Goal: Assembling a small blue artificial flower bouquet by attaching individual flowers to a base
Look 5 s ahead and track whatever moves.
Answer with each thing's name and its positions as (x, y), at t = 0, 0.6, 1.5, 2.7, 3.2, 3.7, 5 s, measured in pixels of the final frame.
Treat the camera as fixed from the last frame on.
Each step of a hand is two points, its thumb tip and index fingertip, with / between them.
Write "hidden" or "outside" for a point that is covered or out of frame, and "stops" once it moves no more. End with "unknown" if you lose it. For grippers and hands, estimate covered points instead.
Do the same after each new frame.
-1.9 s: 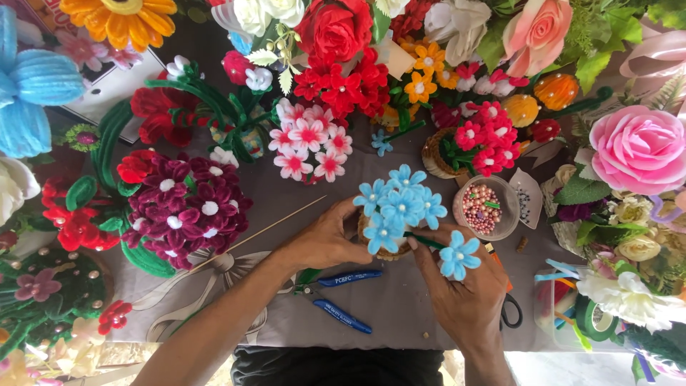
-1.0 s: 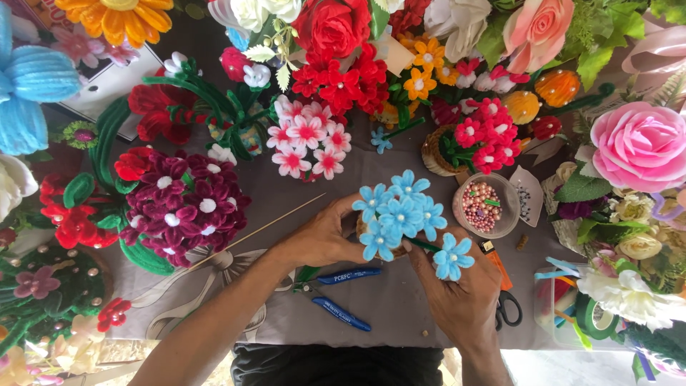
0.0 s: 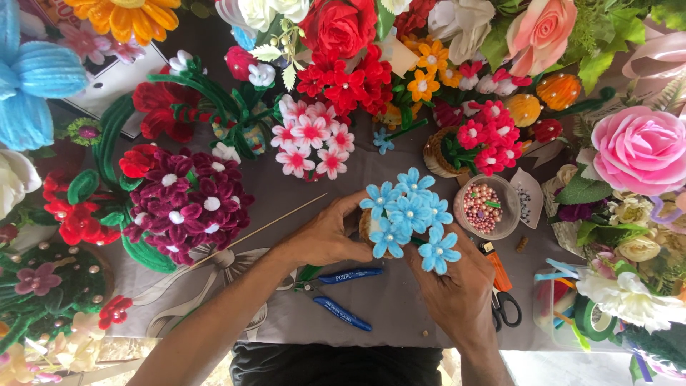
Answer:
blue flower bouquet in a small woven pot: (399, 213) (399, 213) (399, 210) (394, 216) (382, 221) (397, 206) (403, 213)
blue flower with a green stem: (438, 251) (439, 248) (476, 236) (489, 248) (491, 227) (496, 208) (488, 192)
left hand: (377, 254)/(397, 198) (379, 261)/(397, 208) (402, 252)/(388, 185) (402, 243)/(380, 187) (409, 251)/(382, 183) (406, 241)/(380, 181) (411, 250)/(385, 182)
right hand: (403, 247)/(412, 228) (405, 247)/(416, 241) (425, 229)/(432, 218) (433, 235)/(434, 228) (433, 229)/(434, 218) (443, 211)/(440, 201) (441, 199)/(440, 193)

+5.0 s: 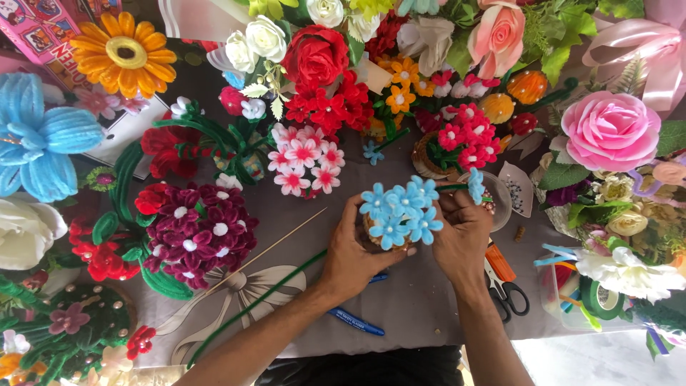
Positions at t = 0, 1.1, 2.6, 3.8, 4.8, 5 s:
blue flower with a green stem: (474, 187) (458, 223) (457, 250) (447, 250) (439, 247) (440, 246)
left hand: (409, 249)/(377, 189) (414, 267)/(391, 193) (388, 269)/(389, 221) (384, 266)/(382, 200) (388, 263)/(390, 200) (386, 262)/(384, 197)
right hand: (431, 199)/(429, 193) (427, 225)/(433, 225) (411, 243)/(415, 237) (410, 243)/(421, 249) (407, 244)/(420, 250) (407, 246)/(417, 241)

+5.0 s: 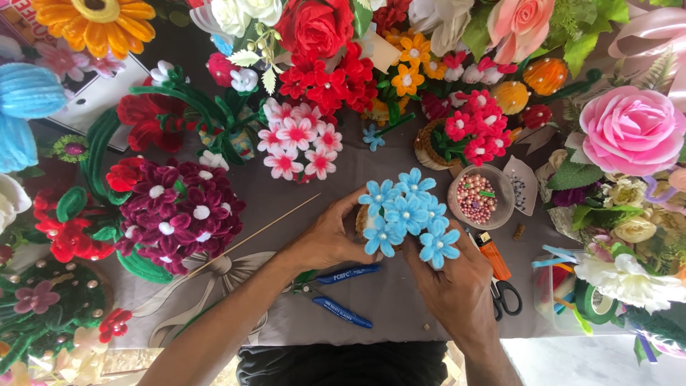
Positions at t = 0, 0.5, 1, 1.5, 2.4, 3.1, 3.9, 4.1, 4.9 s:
blue flower with a green stem: (438, 244) (439, 244) (434, 245) (437, 245) (428, 243) (432, 236) (425, 234) stops

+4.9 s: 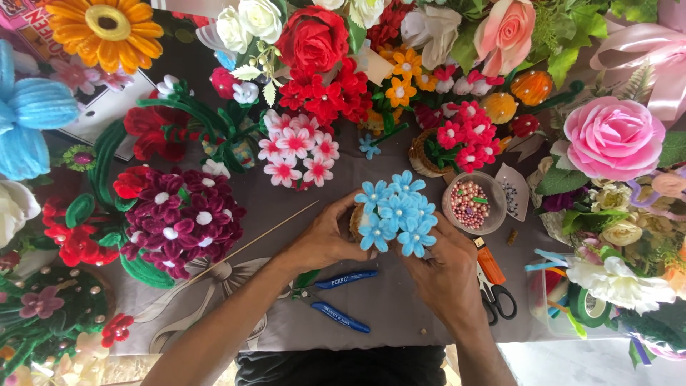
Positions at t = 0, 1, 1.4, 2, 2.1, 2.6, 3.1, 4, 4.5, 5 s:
right hand: (390, 238)/(399, 241) (398, 237)/(398, 234) (387, 228)/(389, 219) (388, 227)/(390, 215) (388, 230)/(391, 221) (386, 232)/(389, 232) (388, 231)/(392, 237) (416, 215)/(417, 206) (412, 206)/(408, 192) (403, 244)/(412, 221)

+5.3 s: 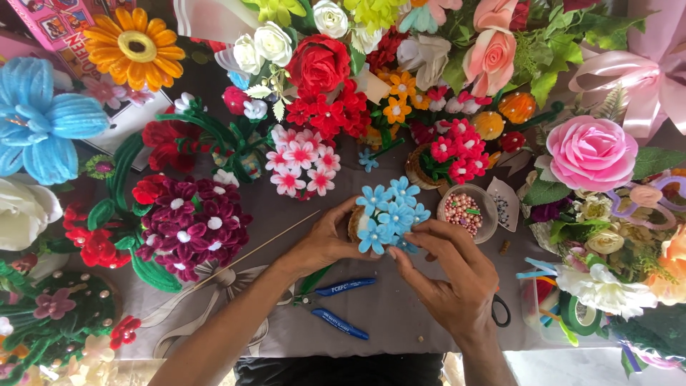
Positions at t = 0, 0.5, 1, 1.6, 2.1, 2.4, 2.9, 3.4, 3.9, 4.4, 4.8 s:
blue flower bouquet in a small woven pot: (388, 217) (387, 216) (385, 216) (381, 211) (369, 208) (339, 187) (368, 201) (364, 202) (401, 221) (406, 231) (403, 228)
blue flower with a green stem: (368, 160) (368, 160) (368, 160) (368, 160) hidden hidden hidden hidden (476, 251) (446, 272) (446, 280)
left hand: (375, 257)/(367, 196) (370, 238)/(375, 195) (368, 234)/(374, 197) (368, 237)/(373, 198) (357, 265)/(351, 211) (346, 255)/(339, 198) (350, 257)/(353, 184) (354, 264)/(352, 191) (394, 264)/(381, 210) (391, 265)/(389, 203) (393, 247)/(385, 212)
right hand: (394, 256)/(409, 238) (394, 253)/(406, 234) (397, 245)/(408, 230) (415, 228)/(422, 216) (398, 232)/(398, 224) (383, 188)/(392, 195) (374, 182)/(382, 178) (386, 201)/(390, 198) (457, 254)/(462, 241) (430, 273)/(432, 286) (422, 280)/(427, 278)

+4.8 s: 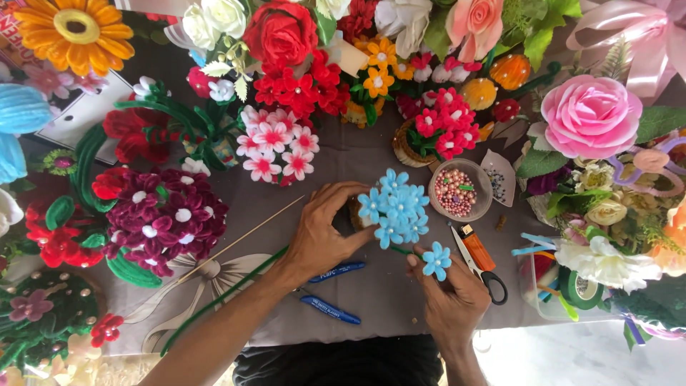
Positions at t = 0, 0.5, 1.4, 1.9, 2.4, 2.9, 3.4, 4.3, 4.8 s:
blue flower bouquet in a small woven pot: (390, 208) (386, 202) (380, 193) (381, 192) (381, 191) (381, 193) (385, 195) stops
blue flower with a green stem: (436, 261) (412, 244) (417, 228) (410, 223) stops
left hand: (380, 229)/(370, 192) (375, 220)/(373, 193) (366, 213)/(368, 195) (367, 210)/(366, 195) (366, 208)/(366, 194) (366, 209)/(368, 194) (367, 212)/(368, 198) (367, 212)/(368, 198) (375, 218)/(386, 200)
right hand: (412, 261)/(416, 259) (392, 241)/(401, 243) (387, 223)/(397, 222) (386, 213)/(390, 213) (384, 212)/(386, 215) (385, 215)/(389, 223) (386, 215)/(390, 228) (381, 213)/(385, 222) (394, 225)/(396, 231)

